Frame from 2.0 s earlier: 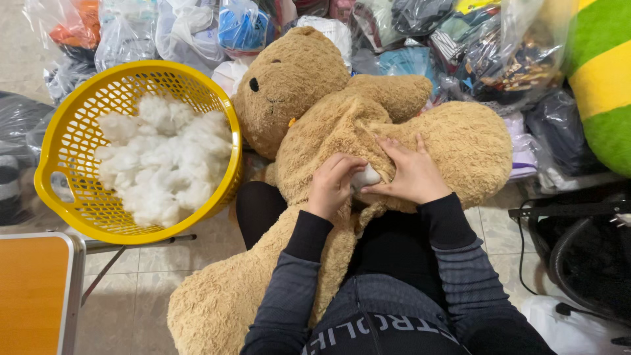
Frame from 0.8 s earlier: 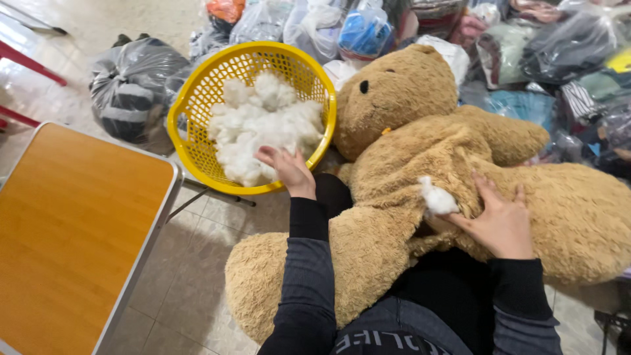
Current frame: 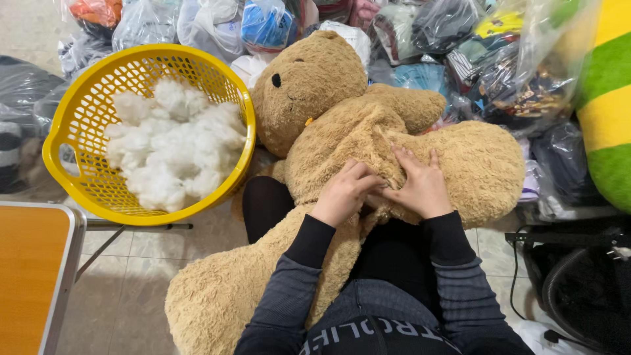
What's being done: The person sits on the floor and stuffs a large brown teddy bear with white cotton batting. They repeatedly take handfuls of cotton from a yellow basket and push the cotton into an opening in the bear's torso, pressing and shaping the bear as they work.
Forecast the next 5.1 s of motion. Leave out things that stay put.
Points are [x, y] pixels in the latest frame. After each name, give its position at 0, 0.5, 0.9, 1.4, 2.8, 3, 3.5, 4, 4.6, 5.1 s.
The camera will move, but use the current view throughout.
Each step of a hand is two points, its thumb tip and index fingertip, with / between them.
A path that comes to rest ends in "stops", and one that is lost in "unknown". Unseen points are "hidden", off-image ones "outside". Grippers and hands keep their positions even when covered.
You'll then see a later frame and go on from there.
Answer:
long clump of white cotton: [362, 179] [358, 178] [361, 174] [347, 169] [359, 173] [354, 172] [343, 168] [361, 170] [272, 142] [199, 129]
left hand: [378, 188]/[385, 179] [352, 170]/[355, 164] [339, 165]/[348, 158] [313, 149]/[316, 145] [330, 168]/[340, 156] [325, 160]/[329, 153] [302, 160]/[305, 147] [357, 179]/[345, 133] [269, 145]/[272, 139] [247, 140]/[221, 137]
right hand: [376, 191]/[395, 146] [371, 177]/[388, 145] [381, 165]/[394, 168] [384, 164]/[400, 178] [388, 163]/[401, 178] [387, 164]/[400, 179] [387, 165]/[402, 180] [386, 175]/[397, 172] [383, 169]/[399, 171] [383, 169]/[401, 165]

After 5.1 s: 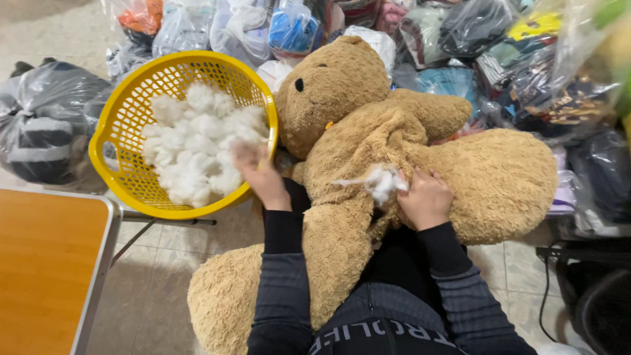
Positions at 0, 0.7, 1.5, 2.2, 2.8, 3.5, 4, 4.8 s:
small tuft of white cotton: [383, 182] [387, 188] [391, 185] [370, 173] [299, 140] hidden hidden hidden
left hand: [265, 144]/[242, 141] [371, 177]/[380, 173] [390, 199]/[393, 181] [361, 171]/[364, 165] [292, 143]/[299, 141] [288, 146]/[269, 133] [381, 195]/[391, 162] [387, 193]/[390, 175]
right hand: [397, 174]/[417, 172] [408, 171]/[421, 187] [411, 170]/[422, 184] [411, 170]/[419, 166] [410, 171]/[419, 165] [410, 172]/[418, 166] [415, 173]/[419, 168] [397, 199]/[420, 178]

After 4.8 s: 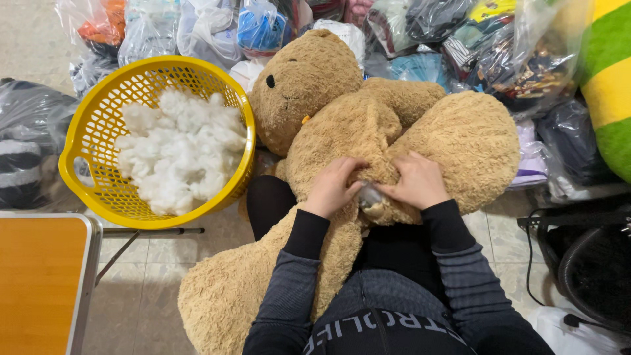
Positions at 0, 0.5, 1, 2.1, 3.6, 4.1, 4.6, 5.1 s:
large brown teddy bear: [355, 150] [351, 149] [333, 151] [333, 150] [327, 162] [333, 160] [327, 162] [335, 161]
left hand: [364, 183]/[365, 164] [370, 191]/[371, 159] [324, 188]/[333, 163] [335, 172]/[336, 153] [319, 181]/[325, 183] [326, 187]/[321, 183] [316, 184]/[312, 174] [321, 202]/[317, 173]
right hand: [375, 187]/[396, 164] [393, 170]/[384, 169] [354, 176]/[337, 176] [351, 176]/[355, 166] [328, 191]/[329, 174] [349, 165]/[343, 175] [340, 254]/[328, 192] [343, 217]/[347, 165]

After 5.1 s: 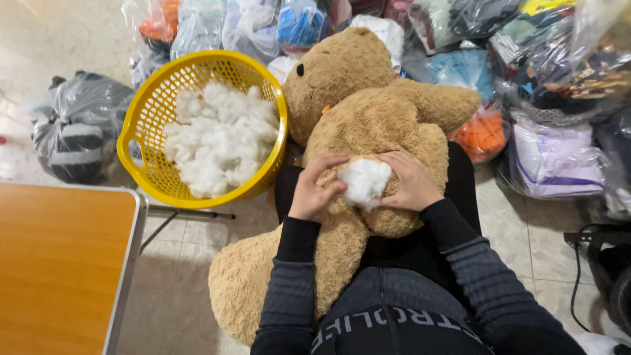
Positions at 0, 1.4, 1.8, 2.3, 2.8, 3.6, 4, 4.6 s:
large brown teddy bear: [365, 148] [360, 149] [352, 150] [354, 148] [352, 150] [355, 146] stops
large wad of white cotton: [365, 182] [365, 182] [365, 182] [358, 185] [356, 186] [350, 183] [358, 181] [356, 181]
left hand: [348, 186]/[346, 158] [339, 178]/[335, 162] [355, 197]/[347, 167] [350, 183]/[345, 179] [343, 192]/[338, 181] [321, 163]/[317, 164] [368, 196]/[368, 167] [347, 175]/[342, 173]
right hand: [370, 204]/[376, 154] [353, 221]/[344, 167] [357, 201]/[355, 165] [350, 202]/[353, 167] [353, 205]/[351, 167] [352, 209]/[351, 162] [351, 205]/[354, 151] [351, 204]/[351, 161]

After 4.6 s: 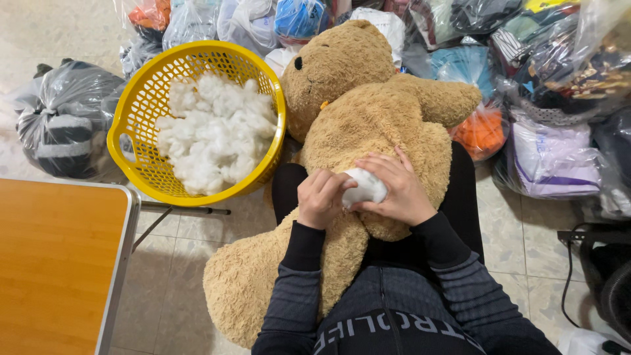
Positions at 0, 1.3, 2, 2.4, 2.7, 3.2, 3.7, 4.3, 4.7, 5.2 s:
large wad of white cotton: [363, 187] [353, 187] [359, 190] [345, 187] [311, 177] [360, 192] [342, 190] [298, 183] [357, 189] [349, 191]
left hand: [353, 180]/[348, 178] [345, 191]/[341, 164] [353, 192]/[355, 183] [334, 175]/[332, 170] [312, 169]/[308, 162] [364, 197]/[366, 183] [342, 185]/[344, 177] [291, 175]/[292, 174] [366, 229]/[363, 166] [346, 194]/[352, 180]
right hand: [356, 208]/[357, 164] [360, 202]/[358, 165] [353, 213]/[356, 160] [354, 209]/[357, 160] [356, 209]/[358, 162] [353, 210]/[373, 143] [352, 213]/[365, 148] [359, 209]/[359, 159] [355, 215]/[366, 155] [355, 212]/[365, 149]

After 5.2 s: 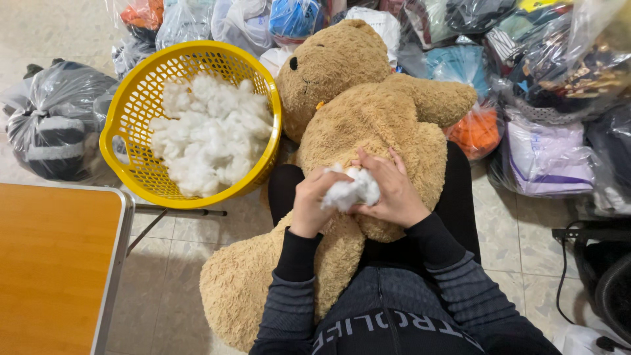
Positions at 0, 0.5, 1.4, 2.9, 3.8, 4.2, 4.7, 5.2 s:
large wad of white cotton: [345, 190] [280, 177] [227, 125] hidden hidden hidden hidden hidden
round clump of white cotton: hidden [352, 188] [352, 188] [362, 185] [272, 139] [226, 128] hidden hidden
left hand: [342, 193]/[348, 179] [279, 172]/[274, 163] [238, 151]/[229, 140] [338, 189]/[349, 175] [266, 148]/[267, 139] [301, 152]/[297, 138] [383, 203]/[383, 169] [357, 194]/[359, 184]
right hand: [351, 211]/[360, 148] [351, 211]/[358, 153] [347, 211]/[352, 160] [357, 209]/[361, 150] [354, 211]/[359, 151] [353, 210]/[360, 151] [363, 211]/[393, 138] [364, 214]/[389, 135]

